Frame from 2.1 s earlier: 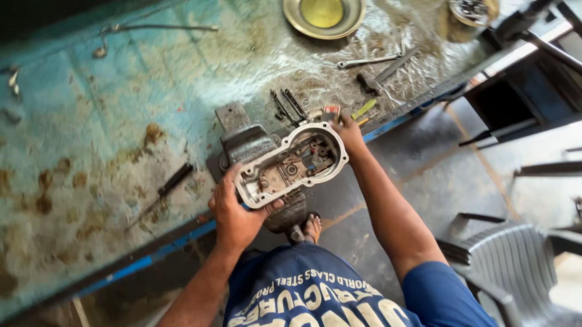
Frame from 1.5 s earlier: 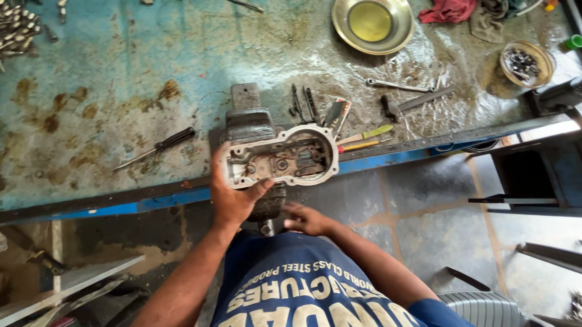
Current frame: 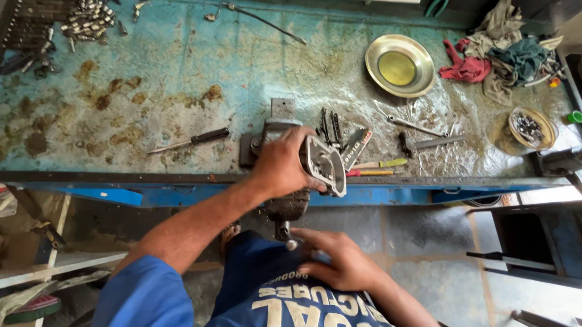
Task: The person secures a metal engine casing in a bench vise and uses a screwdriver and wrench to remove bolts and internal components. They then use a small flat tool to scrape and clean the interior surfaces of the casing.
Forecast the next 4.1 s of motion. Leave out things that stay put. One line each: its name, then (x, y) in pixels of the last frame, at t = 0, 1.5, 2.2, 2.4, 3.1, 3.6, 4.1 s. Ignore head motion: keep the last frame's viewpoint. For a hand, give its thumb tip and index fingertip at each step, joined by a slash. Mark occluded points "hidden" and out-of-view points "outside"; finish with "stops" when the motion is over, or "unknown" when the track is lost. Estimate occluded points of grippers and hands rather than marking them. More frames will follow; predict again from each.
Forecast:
grey metal engine casing: (318, 163) (243, 86) (226, 101) (226, 102) (220, 98) stops
left hand: (324, 192)/(312, 134) (235, 112)/(240, 66) (208, 92)/(205, 87) (202, 91)/(203, 88) (203, 97)/(191, 84) (223, 111)/(193, 75) (220, 107)/(195, 81)
right hand: (304, 270)/(295, 229) (351, 249)/(363, 238) (346, 252)/(356, 240) (346, 254)/(357, 245) (324, 235)/(331, 229) (266, 309)/(268, 312) (324, 271)/(322, 260)

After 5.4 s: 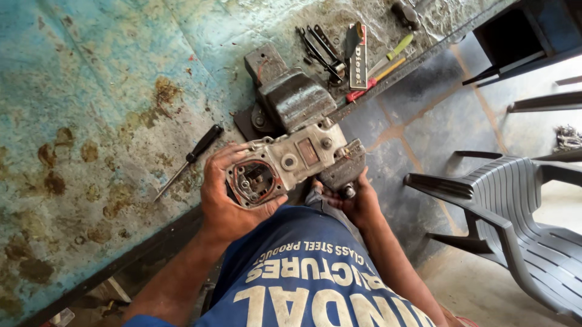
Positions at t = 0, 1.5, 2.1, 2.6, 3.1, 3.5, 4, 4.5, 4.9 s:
grey metal engine casing: (286, 162) (286, 162) (290, 167) (284, 159) (289, 153) (294, 152) stops
steel vise handle: (338, 193) (294, 214) (359, 170) (328, 187) (335, 191) (335, 185) (358, 171) (351, 175) (381, 172)
small hex bolt: (326, 144) (317, 136) (323, 141) (314, 130) (319, 130) (326, 128) (328, 127) (327, 124) (322, 124)
left hand: (283, 197)/(243, 157) (278, 185)/(241, 154) (282, 189)/(248, 160) (281, 183)/(245, 149) (285, 177)/(252, 141) (292, 174)/(262, 138) (294, 173)/(262, 137) (293, 172)/(261, 136) (288, 171)/(258, 136)
right hand: (366, 163)/(334, 171) (344, 217)/(330, 220) (403, 164)/(355, 168) (376, 175)/(347, 203) (380, 157)/(372, 153) (356, 181)/(328, 162) (381, 177)/(354, 149) (370, 182)/(351, 156) (402, 202)/(355, 156)

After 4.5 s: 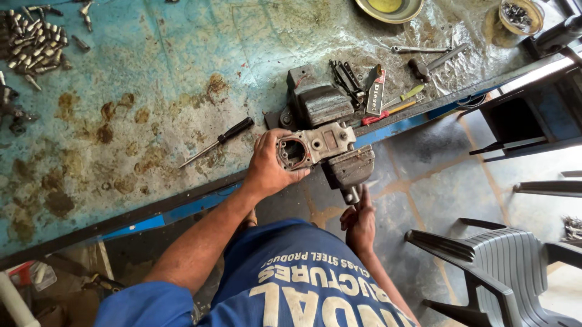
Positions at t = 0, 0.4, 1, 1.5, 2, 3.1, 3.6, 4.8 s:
grey metal engine casing: (315, 145) (311, 145) (311, 148) (313, 150) (312, 152) (301, 147) stops
black-handled screwdriver: (220, 140) (220, 140) (220, 140) (220, 140) (220, 140) (405, 82) (374, 97) (382, 107)
steel vise handle: (356, 193) (385, 186) (340, 201) (387, 183) stops
left hand: (306, 172)/(287, 135) (303, 171)/(284, 134) (303, 176)/(283, 137) (304, 180)/(286, 138) (284, 192)/(278, 142) (373, 110)/(380, 103) (358, 112)/(366, 104) (358, 125)/(379, 113)
right hand: (373, 196)/(359, 177) (401, 209)/(363, 169) (333, 190)/(352, 190) (411, 150)/(444, 160) (354, 145)/(356, 142) (492, 80)/(489, 8) (411, 52)/(399, 64) (435, 71)/(420, 74)

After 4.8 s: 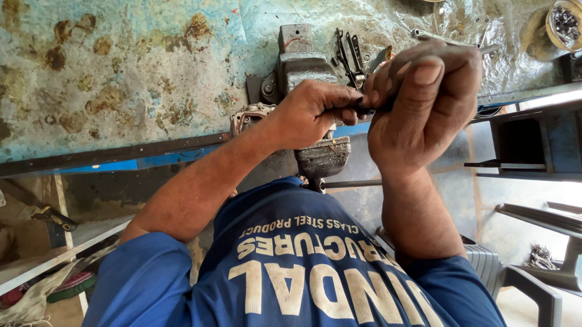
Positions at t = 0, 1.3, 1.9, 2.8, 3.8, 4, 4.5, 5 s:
black-handled screwdriver: (366, 104) (385, 109) (272, 101) (207, 67) (210, 59) stops
silver ring wrench: (436, 38) (436, 38) (436, 38) (436, 38) (447, 65) (381, 104) (376, 109) (373, 104)
left hand: (341, 116)/(367, 107) (342, 141)/(358, 113) (239, 104)/(247, 94) (198, 113)/(191, 113) (191, 102)/(185, 103) stops
right hand: (433, 76)/(416, 75) (484, 106)/(467, 86) (450, 150)/(456, 137) (424, 57)/(430, 56) (476, 52)/(490, 40) (418, 88)/(425, 78) (411, 97)/(419, 88) (410, 87)/(416, 77)

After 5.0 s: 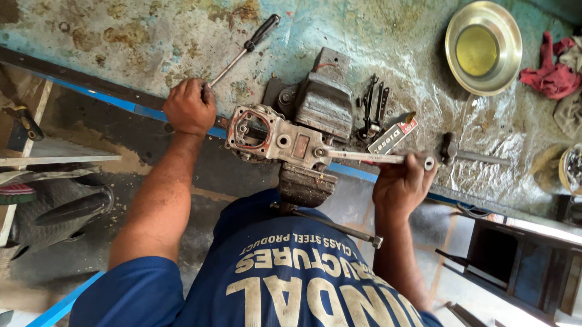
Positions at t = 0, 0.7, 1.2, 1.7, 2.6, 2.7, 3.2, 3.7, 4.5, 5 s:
silver ring wrench: (375, 158) (340, 98) (429, 128) (436, 145) stops
small hex bolt: (319, 153) (319, 153) (310, 148) (310, 148) (301, 132) (300, 130) (297, 124) (296, 135) (302, 141) (308, 144)
left hand: (209, 81)/(204, 79) (207, 83)/(203, 79) (212, 76)/(206, 74) (293, 145)/(287, 138) (305, 157)/(309, 143) (304, 154)/(302, 143) (288, 134)/(292, 122) (297, 142)/(287, 133) (303, 151)/(302, 132) (321, 159)/(313, 148)
right hand: (414, 158)/(424, 152) (347, 44)/(356, 25) (424, 127)/(432, 114) (425, 175)/(430, 171) (333, 258)/(339, 259) (330, 253)/(335, 253) (318, 255)/(323, 255) (312, 257)/(318, 256) (312, 254)/(320, 253) (309, 245)/(318, 243)

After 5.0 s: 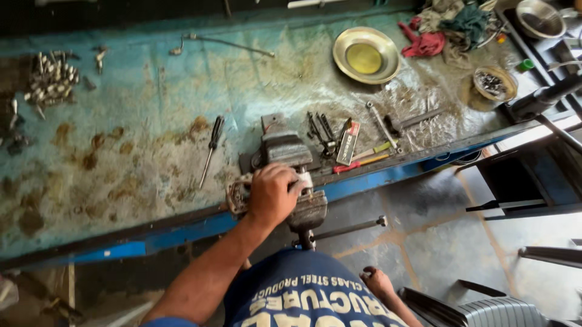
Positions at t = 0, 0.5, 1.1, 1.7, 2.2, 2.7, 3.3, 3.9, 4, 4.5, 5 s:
left hand: (305, 185)/(294, 181) (305, 190)/(295, 166) (306, 193)/(295, 166) (302, 186)/(293, 180) (302, 185)/(297, 182) (305, 183)/(299, 163) (304, 183)/(299, 176) (306, 183)/(298, 183) (309, 185)/(303, 171) (289, 187)/(274, 168) (259, 174)/(256, 172)
right hand: (349, 265)/(356, 260) (354, 255)/(361, 250) (348, 261)/(355, 258) (347, 266)/(353, 263) (346, 266)/(349, 261) (342, 269)/(346, 262) (340, 269)/(345, 260) (339, 268)/(344, 260) (339, 269)/(342, 261) (380, 177)/(383, 169) (306, 182)/(306, 177)

